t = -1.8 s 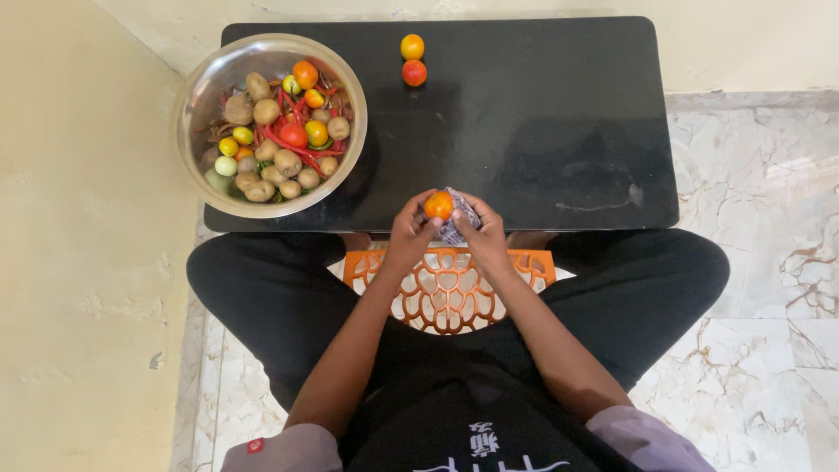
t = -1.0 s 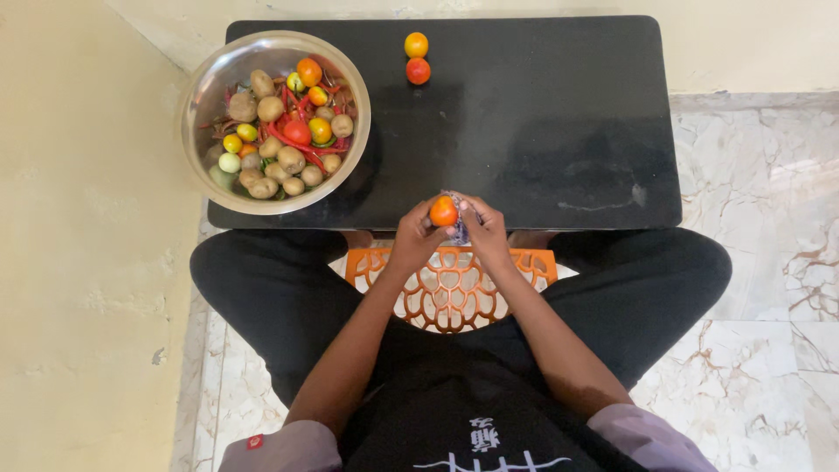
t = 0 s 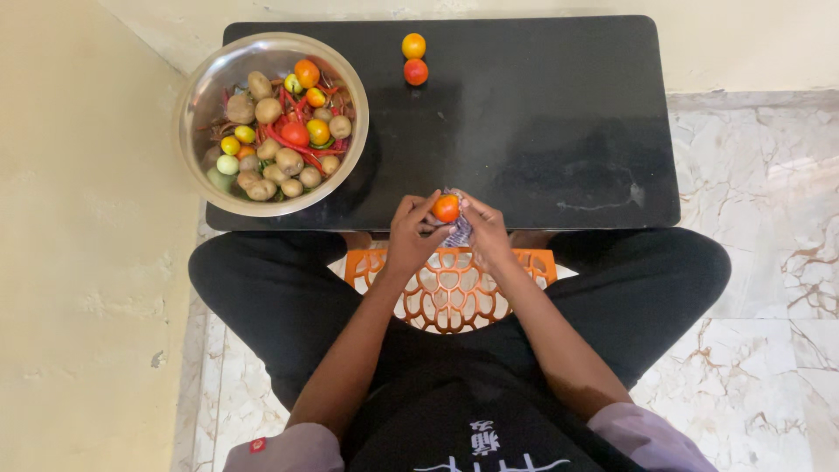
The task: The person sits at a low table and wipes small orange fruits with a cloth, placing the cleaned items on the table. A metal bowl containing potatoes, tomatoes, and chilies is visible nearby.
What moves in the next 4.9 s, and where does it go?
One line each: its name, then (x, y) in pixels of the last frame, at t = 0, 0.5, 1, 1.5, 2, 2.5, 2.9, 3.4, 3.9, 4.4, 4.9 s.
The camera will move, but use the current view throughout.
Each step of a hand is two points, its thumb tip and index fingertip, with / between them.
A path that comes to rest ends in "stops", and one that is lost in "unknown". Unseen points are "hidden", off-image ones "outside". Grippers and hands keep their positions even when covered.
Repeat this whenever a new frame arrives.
purple and white patterned cloth: (458, 227) (457, 219) (455, 222) (448, 214) (449, 214) (443, 208) (447, 210) (457, 227) (442, 204) stops
right hand: (460, 201)/(448, 191) (456, 207)/(449, 194) (455, 207)/(446, 195) (450, 216)/(444, 199) (449, 219)/(446, 199) (454, 225)/(444, 198) (453, 218)/(447, 194) (467, 206)/(452, 201) (452, 219)/(441, 198) stops

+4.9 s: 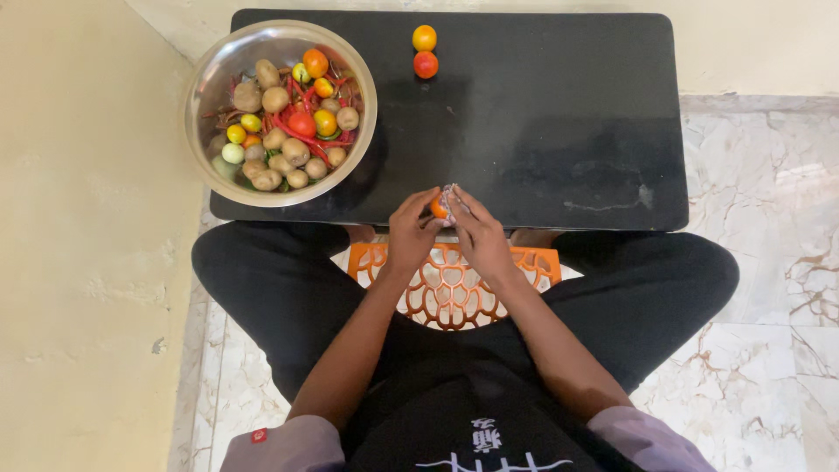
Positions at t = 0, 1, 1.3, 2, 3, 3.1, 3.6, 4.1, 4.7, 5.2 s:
purple and white patterned cloth: (450, 205) (459, 211) (451, 208) (461, 208) (452, 200) (453, 210) (457, 195) (467, 212) (450, 196) (454, 203)

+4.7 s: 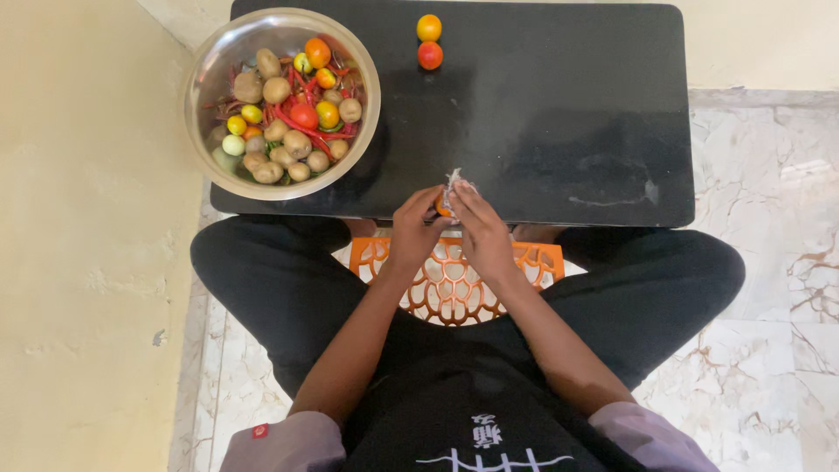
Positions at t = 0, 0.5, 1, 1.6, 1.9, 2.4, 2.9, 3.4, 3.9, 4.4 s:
purple and white patterned cloth: (454, 191) (458, 198) (463, 212) (462, 209) (458, 201) (448, 202) (448, 200) (452, 209) (452, 206) (464, 205)
right hand: (463, 215)/(453, 189) (463, 209)/(459, 186) (466, 203)/(459, 187) (464, 208)/(464, 182) (466, 210)/(463, 179) (460, 228)/(452, 184) (459, 230)/(450, 186) (473, 224)/(462, 184) (469, 227)/(462, 179) (486, 213)/(468, 188)

